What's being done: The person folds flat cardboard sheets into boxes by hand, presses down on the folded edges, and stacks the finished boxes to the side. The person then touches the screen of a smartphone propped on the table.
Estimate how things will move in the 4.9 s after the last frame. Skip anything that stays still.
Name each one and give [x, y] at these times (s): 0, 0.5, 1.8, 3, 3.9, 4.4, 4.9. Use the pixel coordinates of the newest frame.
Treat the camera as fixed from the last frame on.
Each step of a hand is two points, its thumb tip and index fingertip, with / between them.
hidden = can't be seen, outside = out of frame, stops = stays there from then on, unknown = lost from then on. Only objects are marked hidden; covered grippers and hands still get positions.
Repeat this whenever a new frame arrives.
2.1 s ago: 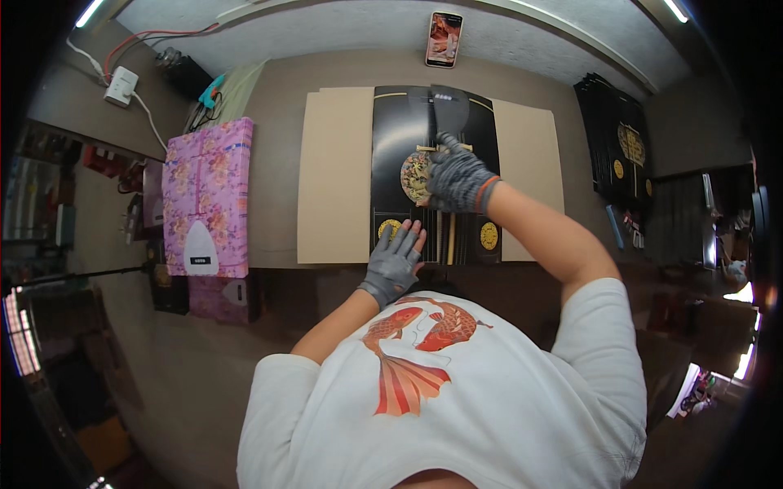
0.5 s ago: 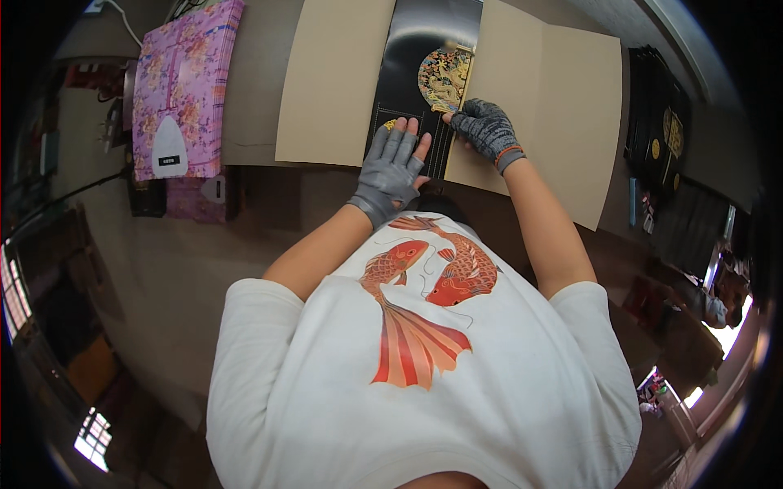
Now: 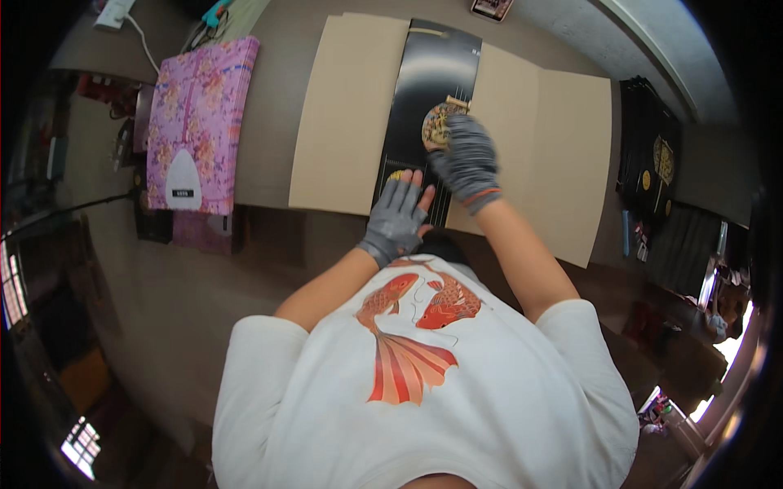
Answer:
left hand: [428, 228]/[430, 189] [434, 243]/[428, 199] [366, 142]/[370, 126] [422, 178]/[427, 132] [441, 137]/[440, 96] [440, 128]/[440, 93] [451, 157]/[455, 100]
right hand: [432, 141]/[443, 119] [368, 51]/[359, 32] [340, 245]/[322, 232] [423, 201]/[421, 182] [461, 165]/[482, 124] [468, 169]/[496, 125] [473, 168]/[500, 130]

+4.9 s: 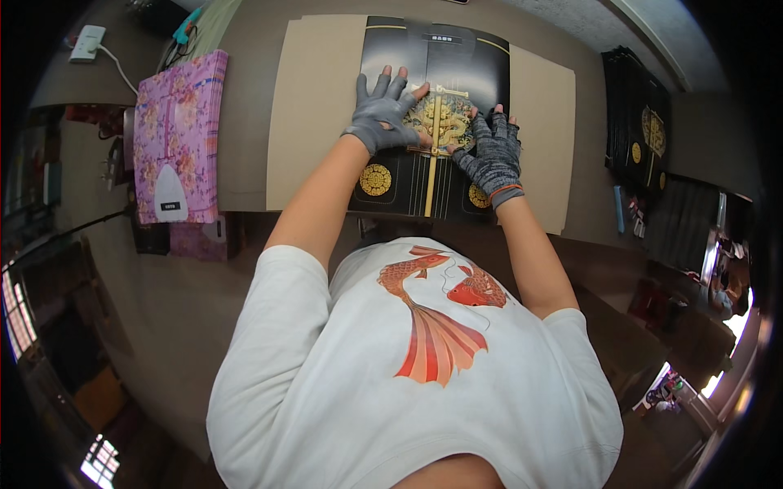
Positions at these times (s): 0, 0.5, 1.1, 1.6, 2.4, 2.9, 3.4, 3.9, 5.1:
black and gold printed cardboard sheet: [434, 120] [434, 118] [435, 116] [435, 116] [434, 122] [528, 130] [649, 132] [641, 117] [651, 125]
black and gold printed cardboard sheet: hidden hidden hidden hidden hidden [391, 117] [391, 117] [391, 117] [417, 112]
left hand: [425, 140]/[424, 83] [428, 153]/[426, 86] [423, 154]/[422, 98] [424, 154]/[421, 101] [368, 199]/[351, 162] [460, 210]/[455, 186] [480, 206]/[473, 185] [338, 184]/[314, 168] [268, 164]/[260, 135]
right hand: [449, 150]/[475, 108] [453, 150]/[475, 109] [460, 63]/[489, 40] [458, 95]/[472, 59] [477, 210]/[501, 182] [519, 207]/[517, 211] [630, 177]/[626, 177] [627, 160]/[625, 165] [557, 179]/[560, 162]

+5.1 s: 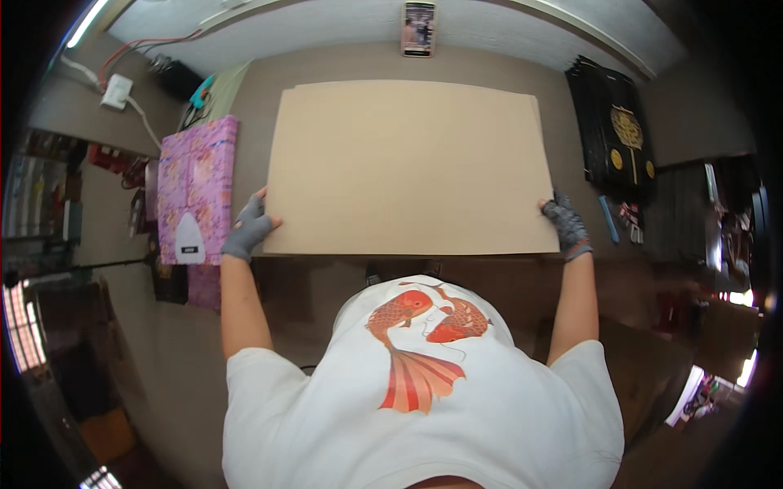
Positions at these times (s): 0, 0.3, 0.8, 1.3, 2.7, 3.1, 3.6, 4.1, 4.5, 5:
black and gold printed cardboard sheet: [411, 166] [430, 165] [421, 167] [418, 165] [418, 173] [419, 167] [423, 170] [421, 172] stops
left hand: [276, 213]/[270, 189] [325, 213]/[317, 165] [407, 210]/[402, 157] [389, 226]/[399, 158] unknown
right hand: [539, 203]/[542, 188] [544, 205]/[551, 182] [546, 201]/[550, 178] [540, 203]/[549, 185] [547, 202]/[553, 184] [425, 190]/[436, 145] unknown

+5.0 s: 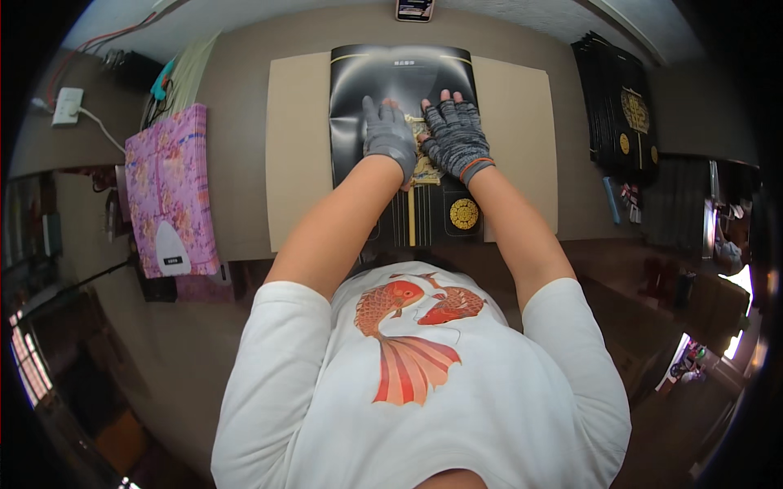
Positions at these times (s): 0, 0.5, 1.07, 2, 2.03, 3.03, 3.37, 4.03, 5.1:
left hand: [402, 187]/[402, 118] [395, 185]/[395, 125] [391, 191]/[391, 124] [396, 194]/[395, 126] [398, 193]/[397, 124] [382, 191]/[398, 120] [384, 76]/[382, 34] [393, 272]/[385, 223] [391, 241]/[355, 188]
right hand: [423, 133]/[428, 100] [419, 103]/[432, 68] [424, 145]/[442, 108] [428, 54]/[448, 32] [432, 40]/[452, 20] [404, 166]/[408, 133] [406, 176]/[409, 141] [397, 163]/[394, 137] [518, 166]/[517, 142]

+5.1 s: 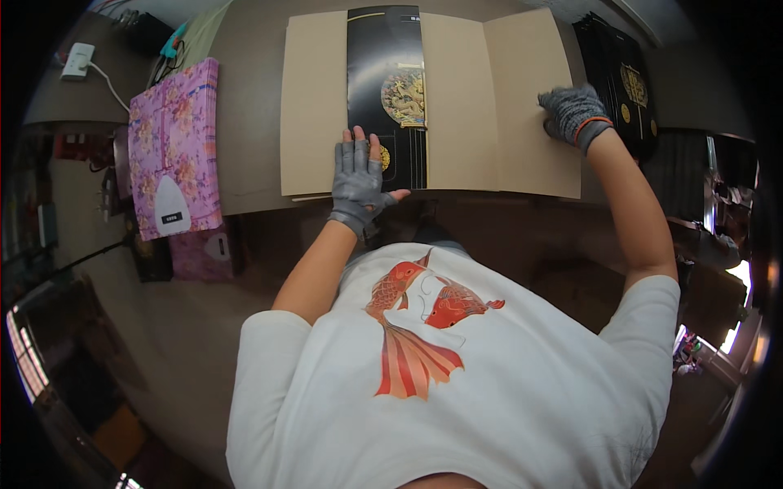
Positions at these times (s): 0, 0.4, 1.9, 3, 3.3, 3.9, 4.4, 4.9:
left hand: [405, 193]/[373, 133] [407, 195]/[376, 133] [430, 200]/[416, 154] [338, 130]/[336, 108] [410, 108]/[409, 73] [416, 130]/[410, 78] [417, 148]/[413, 79] [420, 146]/[416, 85]
right hand: [532, 121]/[530, 100] [412, 139]/[426, 147] [338, 25]/[336, 6] [467, 165]/[466, 142] [559, 145]/[561, 129] [421, 184]/[430, 130] [437, 175]/[445, 115] [433, 119]/[451, 78]

